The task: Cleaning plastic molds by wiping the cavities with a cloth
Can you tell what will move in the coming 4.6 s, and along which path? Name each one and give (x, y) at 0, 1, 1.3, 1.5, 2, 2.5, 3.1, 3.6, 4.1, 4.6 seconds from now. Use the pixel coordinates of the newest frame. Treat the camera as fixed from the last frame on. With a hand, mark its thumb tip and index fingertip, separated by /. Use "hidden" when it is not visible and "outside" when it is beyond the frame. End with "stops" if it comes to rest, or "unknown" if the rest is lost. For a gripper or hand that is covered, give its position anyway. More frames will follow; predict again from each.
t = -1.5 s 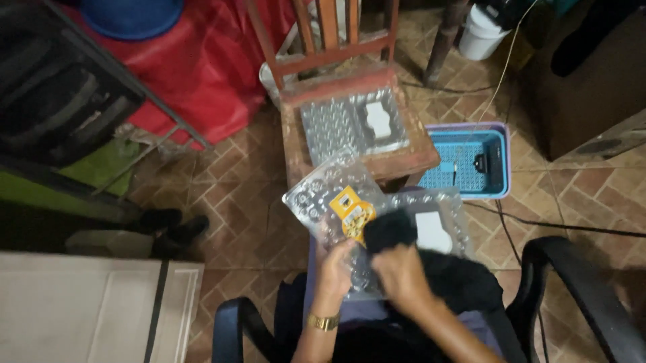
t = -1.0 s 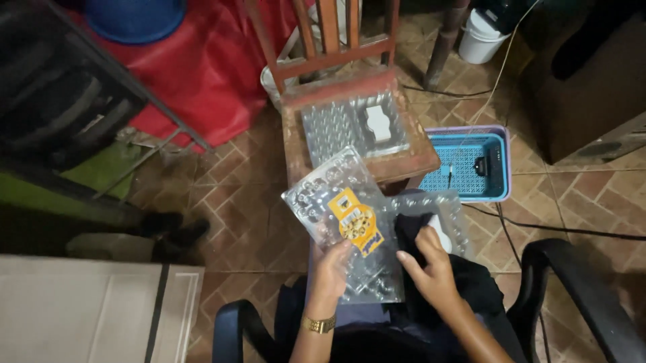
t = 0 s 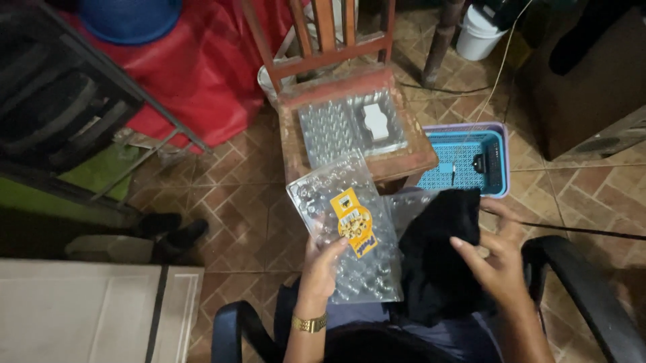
clear plastic egg tray with yellow label: (346, 222) (371, 256) (374, 258) (374, 259) (374, 262) (371, 267) (371, 265) (373, 266) (373, 265) (378, 271)
black cloth: (441, 252) (427, 255) (432, 286) (428, 263) (428, 258) (435, 265) (433, 280) (435, 284) (442, 274) (441, 248)
left hand: (344, 238)/(325, 212) (344, 236)/(351, 223) (352, 237)/(351, 217) (355, 231)/(354, 218) (356, 231)/(355, 219) (354, 227)/(355, 224) (352, 236)/(360, 221) (354, 236)/(363, 222) (354, 235)/(362, 221) (361, 245)/(362, 228)
right hand: (456, 240)/(455, 236) (434, 243)/(416, 243) (386, 296)/(381, 271) (421, 243)/(416, 252) (401, 240)/(408, 231) (390, 251)/(376, 243) (375, 311)/(387, 323) (366, 327)/(384, 327) (381, 281)/(379, 252) (381, 229)/(386, 231)

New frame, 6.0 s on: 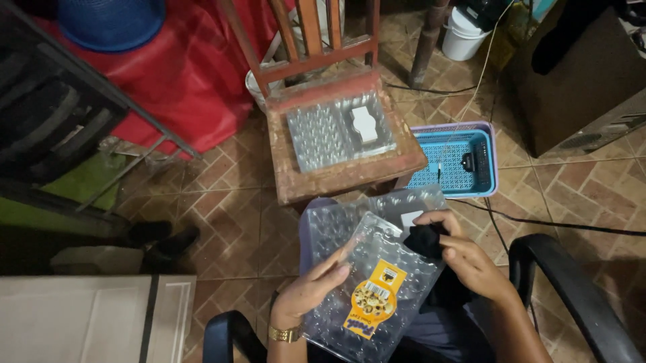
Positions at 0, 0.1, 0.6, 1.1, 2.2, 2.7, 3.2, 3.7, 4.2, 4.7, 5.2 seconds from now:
clear plastic egg tray with yellow label: (372, 293) (371, 293) (380, 297) (370, 292) (371, 256) (364, 252) (364, 257) (359, 255) (357, 252) (356, 260) (355, 254)
black cloth: (439, 262) (437, 260) (425, 249) (443, 269) (429, 258) (434, 260) (422, 242) (424, 245) (433, 294) (433, 256) (436, 290)
left hand: (347, 268)/(358, 236) (346, 269)/(358, 237) (364, 284)/(363, 247) (345, 272)/(352, 238) (336, 242)/(335, 213) (343, 248)/(330, 212) (341, 249)/(331, 214) (350, 245)/(333, 211) (344, 243)/(331, 216) (341, 246)/(334, 219) (334, 242)/(326, 214)
right hand: (448, 251)/(421, 258) (445, 252)/(419, 254) (416, 252)/(416, 251) (451, 260)/(433, 258) (424, 236)/(426, 219) (441, 229)/(438, 218) (410, 225)/(400, 209) (389, 235)/(390, 218) (396, 317)/(400, 304) (398, 242)/(403, 225) (417, 305)/(426, 309)

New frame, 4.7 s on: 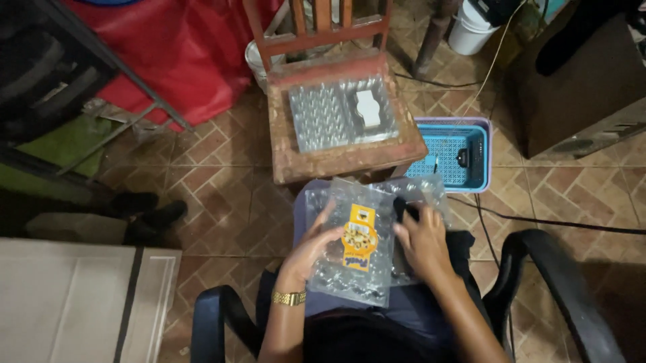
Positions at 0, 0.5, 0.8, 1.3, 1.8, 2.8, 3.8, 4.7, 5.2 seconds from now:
clear plastic egg tray with yellow label: (354, 241) (355, 235) (345, 200) (343, 189) (344, 177) (339, 181) (336, 174) (366, 197) (355, 193)
black cloth: (429, 242) (431, 275) (549, 321) (404, 244) (404, 226) (399, 233) (404, 232) (435, 245) (428, 231)
left hand: (342, 226)/(334, 200) (335, 221)/(327, 193) (323, 202)/(299, 174) (337, 196)/(311, 174) (342, 185)/(330, 168) (338, 188)/(332, 176) (330, 168)/(326, 181) (314, 193)/(315, 161) (339, 204)/(318, 182)
right hand: (396, 227)/(402, 210) (411, 288)/(419, 293) (537, 346)/(511, 334) (397, 242)/(396, 225) (401, 220)/(399, 202) (401, 229)/(389, 211) (414, 198)/(409, 199) (413, 193)/(410, 185) (427, 186)/(426, 176)

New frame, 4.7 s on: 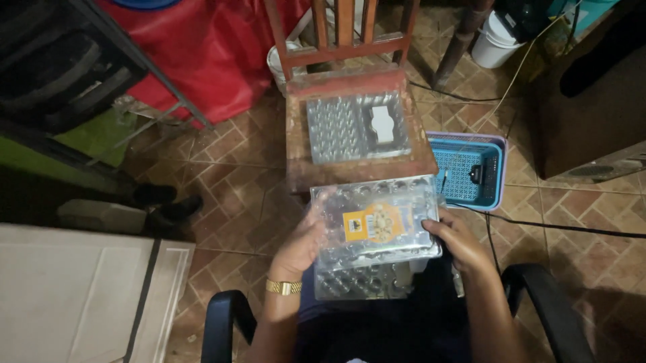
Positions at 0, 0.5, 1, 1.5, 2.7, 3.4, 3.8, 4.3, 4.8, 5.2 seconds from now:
clear plastic egg tray with yellow label: (374, 222) (364, 215) (364, 215) (362, 216) (364, 218) (365, 221) (366, 221) (366, 219) (363, 220) (374, 217)
black cloth: (437, 272) (432, 257) (395, 265) (396, 254) (393, 253) (394, 257) (405, 270) (395, 259) (418, 248) (431, 258)
left hand: (326, 219)/(328, 185) (348, 225)/(330, 200) (348, 227)/(334, 204) (350, 226)/(332, 206) (355, 227)/(333, 206) (348, 232)/(338, 207) (353, 231)/(335, 208) (353, 230)/(337, 208) (347, 233)/(333, 213) (338, 218)/(304, 189)
right hand: (421, 221)/(418, 211) (435, 213)/(435, 203) (355, 264)/(360, 254) (368, 241)/(372, 230) (354, 244)/(361, 236) (370, 253)/(381, 259) (350, 265)/(359, 261) (353, 240)/(360, 237) (410, 213)/(418, 211) (429, 210)/(436, 203)

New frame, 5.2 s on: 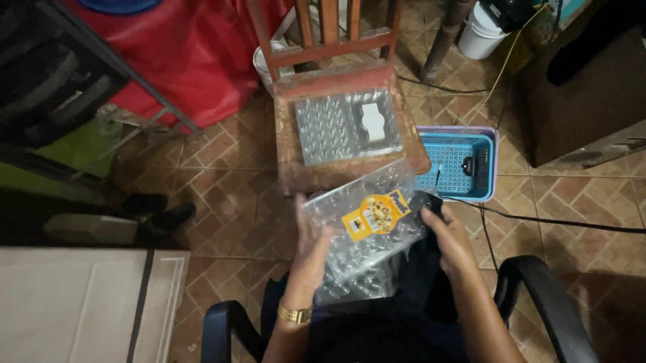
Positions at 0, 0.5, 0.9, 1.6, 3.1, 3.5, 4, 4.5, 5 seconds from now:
clear plastic egg tray with yellow label: (368, 220) (383, 202) (383, 197) (384, 223) (366, 231) stops
black cloth: (428, 257) (435, 257) (432, 256) (442, 261) (436, 250) (425, 254) (431, 263) (434, 277) (427, 258)
left hand: (332, 224)/(296, 195) (332, 225)/(312, 200) (362, 231)/(333, 200) (372, 254)/(398, 212) (346, 220)/(330, 211) (347, 224)/(330, 218) (345, 224)/(339, 213) (345, 225)/(337, 213) (336, 230)/(328, 216)
right hand: (424, 208)/(430, 201) (443, 195)/(454, 191) (443, 197)/(448, 189) (445, 197)/(442, 198) (441, 202)/(442, 200) (391, 224)/(399, 212) (401, 257)/(406, 242) (419, 267)/(412, 255) (417, 221)/(411, 222)

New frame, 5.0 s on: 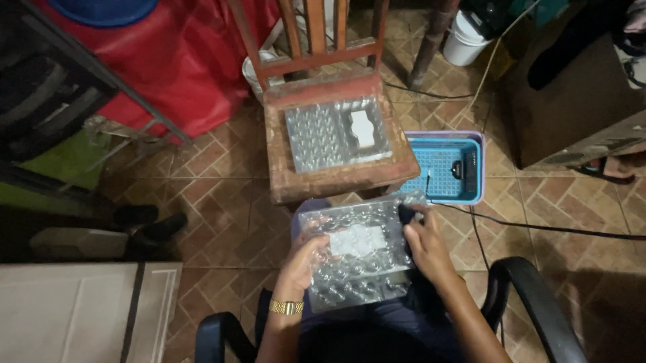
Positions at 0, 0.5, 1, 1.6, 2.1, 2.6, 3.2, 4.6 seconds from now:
black cloth: (419, 262) (428, 283) (406, 241) (367, 246) (373, 260) (419, 267) (405, 252) (383, 253)
left hand: (328, 237)/(320, 223) (333, 232)/(321, 223) (336, 234)/(325, 222) (334, 231)/(330, 231) (334, 238)/(335, 228) (335, 237)/(331, 224) (351, 259)/(327, 216) (345, 247)/(334, 222)
right hand: (408, 226)/(402, 227) (409, 275)/(413, 265) (391, 209)/(397, 212) (319, 238)/(327, 242) (324, 276)/(336, 271) (428, 229)/(421, 223) (363, 225)/(370, 227) (325, 241)/(331, 235)

